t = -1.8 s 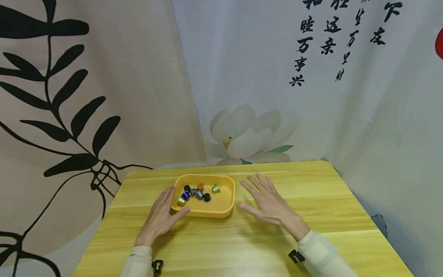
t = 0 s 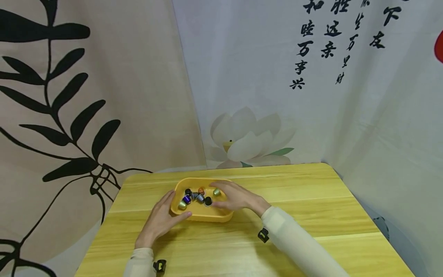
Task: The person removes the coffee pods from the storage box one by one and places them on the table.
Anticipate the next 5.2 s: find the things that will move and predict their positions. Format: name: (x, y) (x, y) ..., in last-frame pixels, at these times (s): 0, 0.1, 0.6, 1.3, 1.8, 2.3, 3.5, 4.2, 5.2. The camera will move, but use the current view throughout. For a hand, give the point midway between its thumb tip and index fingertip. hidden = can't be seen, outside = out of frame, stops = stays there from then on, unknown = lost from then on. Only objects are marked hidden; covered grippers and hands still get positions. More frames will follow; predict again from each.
black coffee pod: (208, 201) (208, 201) (208, 201) (208, 201) (209, 201) (208, 201) (219, 190) (234, 189) (251, 193)
right hand: (206, 194) (205, 195) (202, 199) (203, 203) (202, 202) (203, 200) (215, 189) (230, 186) (244, 192)

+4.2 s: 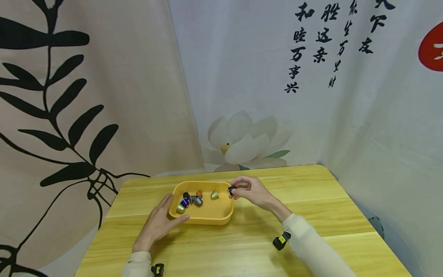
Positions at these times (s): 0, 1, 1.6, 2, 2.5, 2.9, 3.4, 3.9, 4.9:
black coffee pod: (232, 191) (248, 194) (251, 200) (251, 203) (249, 205) (248, 205) stops
right hand: (227, 188) (242, 194) (245, 203) (245, 203) (242, 208) (241, 209) (239, 209) (239, 202) (216, 193)

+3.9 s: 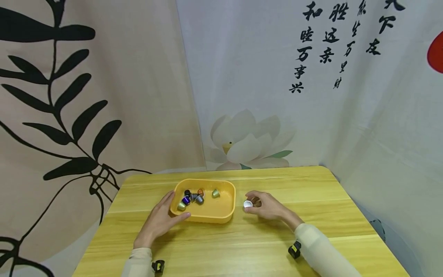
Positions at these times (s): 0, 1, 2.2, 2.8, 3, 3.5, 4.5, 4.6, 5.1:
right hand: (241, 202) (218, 192) (210, 193) (213, 197) (215, 196) (214, 197) (208, 195) (208, 195) (213, 193)

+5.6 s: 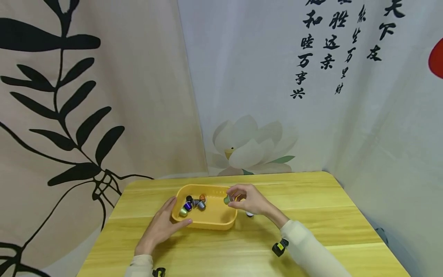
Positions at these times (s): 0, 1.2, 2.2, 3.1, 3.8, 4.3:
light green coffee pod: (228, 200) (260, 206) (263, 208) (261, 210) stops
right hand: (223, 199) (254, 206) (256, 209) (254, 212) stops

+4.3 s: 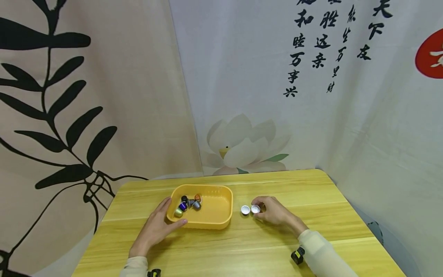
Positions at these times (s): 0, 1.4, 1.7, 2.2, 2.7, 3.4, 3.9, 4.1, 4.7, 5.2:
right hand: (248, 212) (249, 199) (246, 195) (229, 192) (217, 196) (199, 201) (193, 205) (193, 207) (191, 211) (191, 212)

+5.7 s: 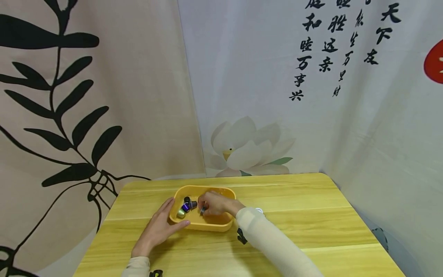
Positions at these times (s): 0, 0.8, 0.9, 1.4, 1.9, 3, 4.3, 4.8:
silver-blue coffee pod: (204, 210) (205, 207) (206, 206) (210, 202) (215, 198) (229, 198) (255, 202) (268, 205)
right hand: (198, 212) (200, 209) (200, 208) (204, 204) (209, 200) (221, 198) (247, 203) (260, 206)

